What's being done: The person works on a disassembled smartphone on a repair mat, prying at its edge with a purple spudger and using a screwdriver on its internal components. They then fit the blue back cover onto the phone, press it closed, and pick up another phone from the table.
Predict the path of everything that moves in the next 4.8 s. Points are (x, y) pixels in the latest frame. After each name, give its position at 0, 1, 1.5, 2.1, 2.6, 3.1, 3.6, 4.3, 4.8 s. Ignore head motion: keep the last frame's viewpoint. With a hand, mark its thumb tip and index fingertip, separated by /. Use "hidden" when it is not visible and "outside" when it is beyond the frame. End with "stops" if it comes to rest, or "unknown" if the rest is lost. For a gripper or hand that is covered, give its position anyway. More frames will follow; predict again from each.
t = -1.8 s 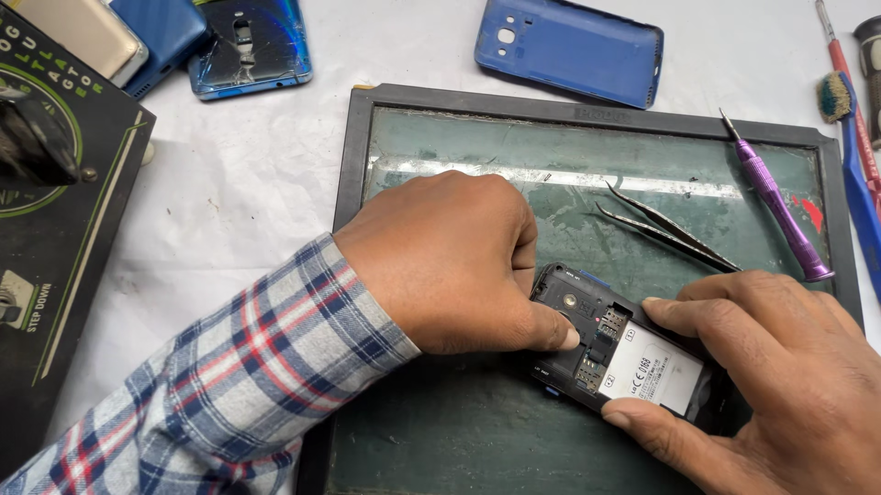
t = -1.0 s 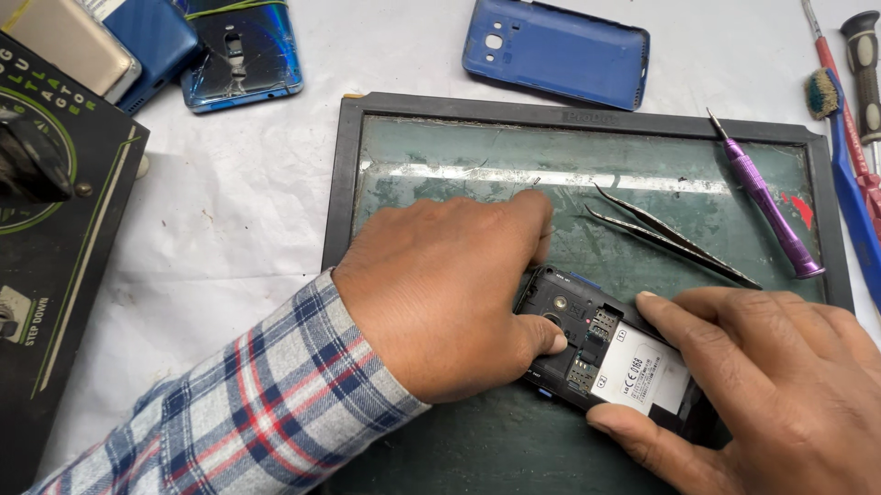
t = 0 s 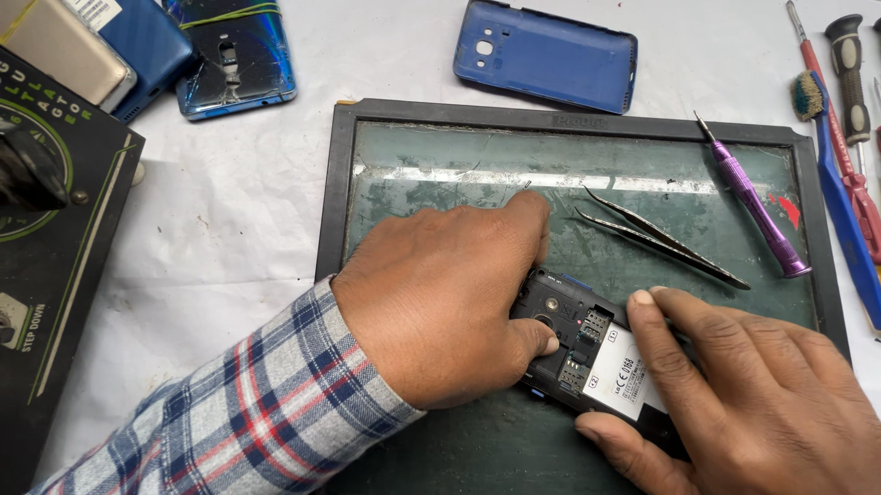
black smartphone without back cover: (610, 362) (624, 381) (640, 433) (643, 395) (661, 356) (659, 325) (630, 298) (616, 250) (657, 258)
left hand: (550, 346)/(513, 265) (543, 370)/(531, 313) (573, 404)/(565, 361) (579, 364)/(564, 330) (601, 327)/(577, 291) (592, 279)/(578, 257) (566, 256)/(555, 234) (554, 215)/(527, 207) (593, 233)/(563, 204)
right hand: (599, 425)/(649, 313) (620, 448)/(679, 336) (656, 352)/(639, 351) (659, 339)/(641, 336) (713, 326)/(654, 342) (775, 287)/(673, 310) (767, 278)/(661, 302) (722, 279)/(653, 280) (716, 314)/(688, 277)

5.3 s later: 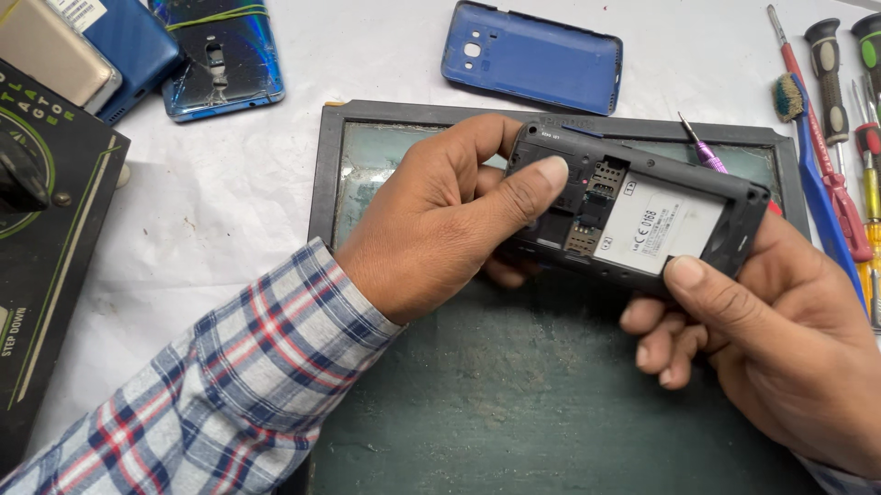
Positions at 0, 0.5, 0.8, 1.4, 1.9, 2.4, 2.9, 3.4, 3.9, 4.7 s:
black smartphone without back cover: (628, 213) (640, 172) (636, 187) (621, 198) (622, 214) (613, 222) (640, 169) (635, 165) (574, 246) (520, 296)
left hand: (550, 172)/(558, 166) (538, 127)/(569, 105) (529, 133)/(563, 117) (570, 209)/(565, 162) (571, 214)/(558, 192) (577, 220)/(568, 193) (543, 151)/(570, 176) (525, 138)/(563, 152) (537, 219)/(557, 157) (519, 221)/(523, 187)
right hand: (693, 268)/(662, 224) (660, 262)/(625, 232) (647, 277)/(623, 261) (643, 283)/(612, 239) (660, 286)/(634, 252) (676, 284)/(650, 257) (785, 187)/(670, 201) (670, 255)/(673, 183) (637, 277)/(632, 229) (583, 296)/(580, 256)

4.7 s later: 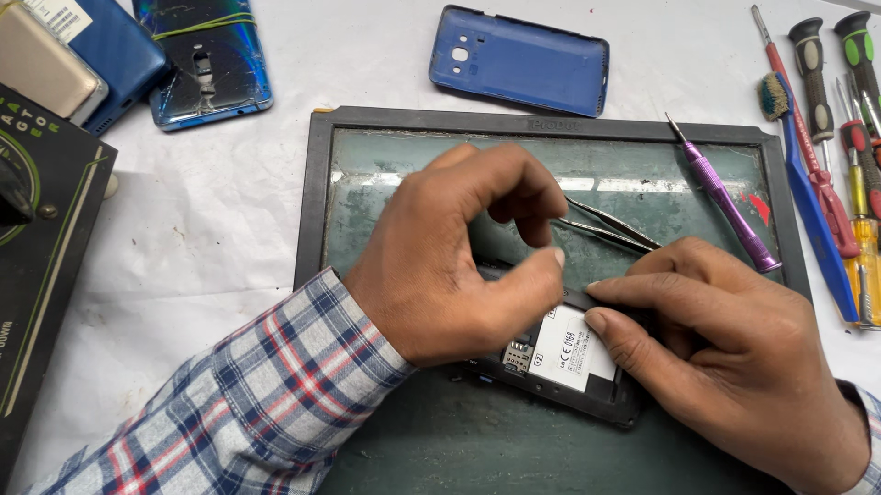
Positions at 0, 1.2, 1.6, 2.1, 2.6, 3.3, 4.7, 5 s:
black smartphone without back cover: (545, 344) (565, 368) stops
curved metal tweezers: (630, 238) (630, 238) (630, 238) (656, 267) (711, 182) (722, 193) stops
left hand: (540, 267)/(543, 232) (542, 226)/(539, 195) (526, 235)/(529, 200) (527, 234)/(529, 199) (534, 232)/(533, 197) (540, 234)/(537, 198) (550, 238)/(549, 199) (554, 234)/(555, 198)
right hand: (602, 330)/(598, 289) (687, 198)/(703, 194) (716, 271)/(726, 266) (663, 293)/(675, 253) (720, 210)/(755, 181) (671, 241)/(668, 220) (713, 332)/(713, 320) (724, 345)/(720, 338)

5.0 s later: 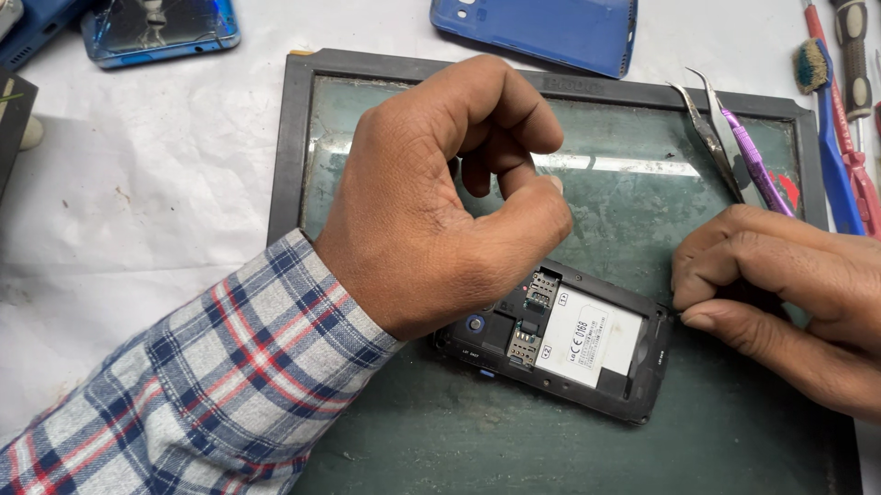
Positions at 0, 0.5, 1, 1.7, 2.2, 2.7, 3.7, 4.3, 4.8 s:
black smartphone without back cover: (553, 337) (553, 337) (553, 337) (553, 337) (553, 337) (553, 337) (553, 337) (553, 337) (539, 273)
left hand: (539, 195)/(542, 156) (541, 197)/(544, 157) (532, 196)/(539, 152) (526, 200)/(528, 157) (525, 198)/(527, 155) (525, 201)/(527, 158) (532, 198)/(535, 159) (605, 428)/(625, 274) (575, 342)/(594, 193)
right hand: (703, 319)/(699, 313) (692, 323)/(683, 308) (682, 317)/(675, 303) (672, 327)/(668, 312) (680, 316)/(663, 312) (679, 320)/(666, 312) (686, 208)/(687, 172) (727, 196)/(754, 195) (690, 293)/(714, 268)

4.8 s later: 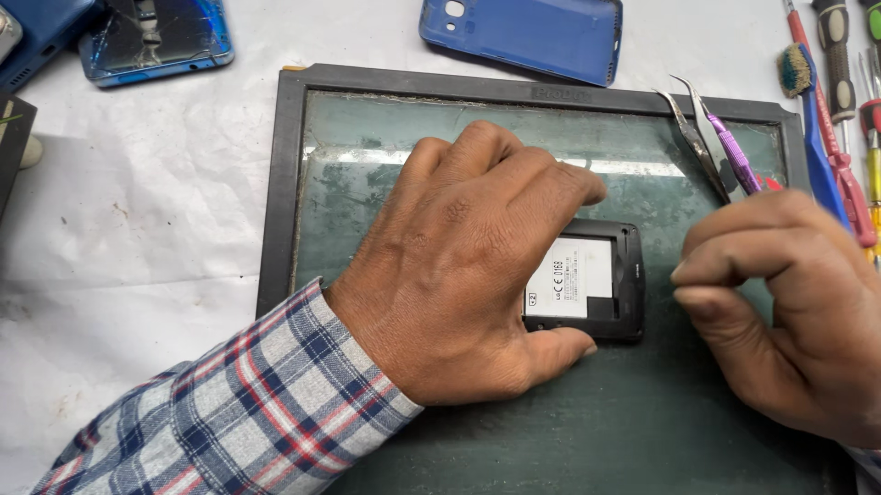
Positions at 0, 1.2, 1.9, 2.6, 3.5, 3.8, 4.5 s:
black smartphone without back cover: (537, 278) (542, 254) (535, 253) (531, 253) (522, 254) (519, 256) (562, 274)
left hand: (575, 346)/(589, 197) (581, 315)/(584, 162) (571, 313)/(576, 164) (568, 312)/(577, 166) (560, 272)/(553, 149) (427, 140)/(447, 77) (511, 157)/(501, 161)
right hand: (688, 294)/(711, 269) (673, 287)/(655, 265) (659, 304)/(646, 272) (661, 294)/(643, 272) (650, 293)/(636, 252) (617, 329)/(613, 201) (664, 316)/(646, 212)

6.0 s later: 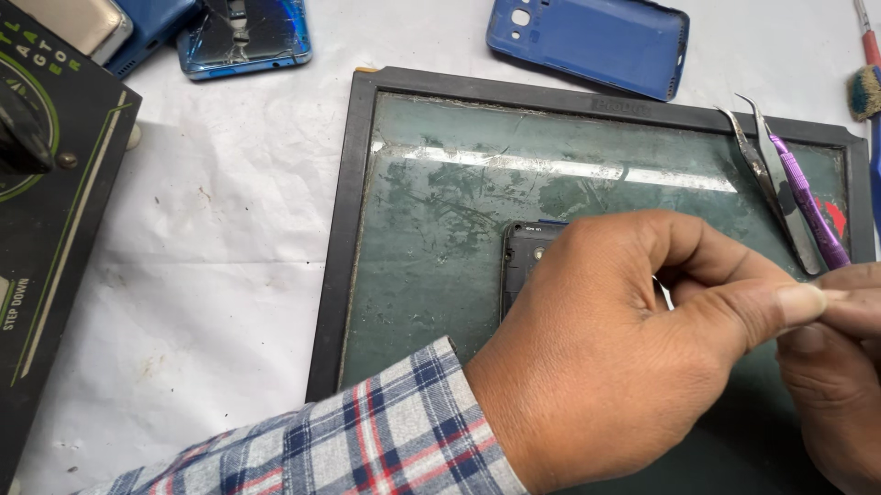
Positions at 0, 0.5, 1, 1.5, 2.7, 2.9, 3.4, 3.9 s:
black smartphone without back cover: (526, 261) (601, 287) (625, 298) (642, 305) (652, 301) (652, 301) (648, 300) (644, 297)
left hand: (806, 295)/(769, 321) (610, 270)/(566, 240) (573, 263)/(527, 272) (611, 262)/(564, 241) (628, 252)/(572, 240) (624, 257)/(569, 244) (617, 252)/(568, 243) (609, 251)/(563, 244)
right hand: (800, 319)/(809, 299) (846, 300)/(816, 312) (830, 316)/(818, 315) (655, 426)/(659, 402) (654, 467)/(643, 428) (660, 459)/(643, 421) (653, 455)/(626, 422) (648, 449)/(632, 416)

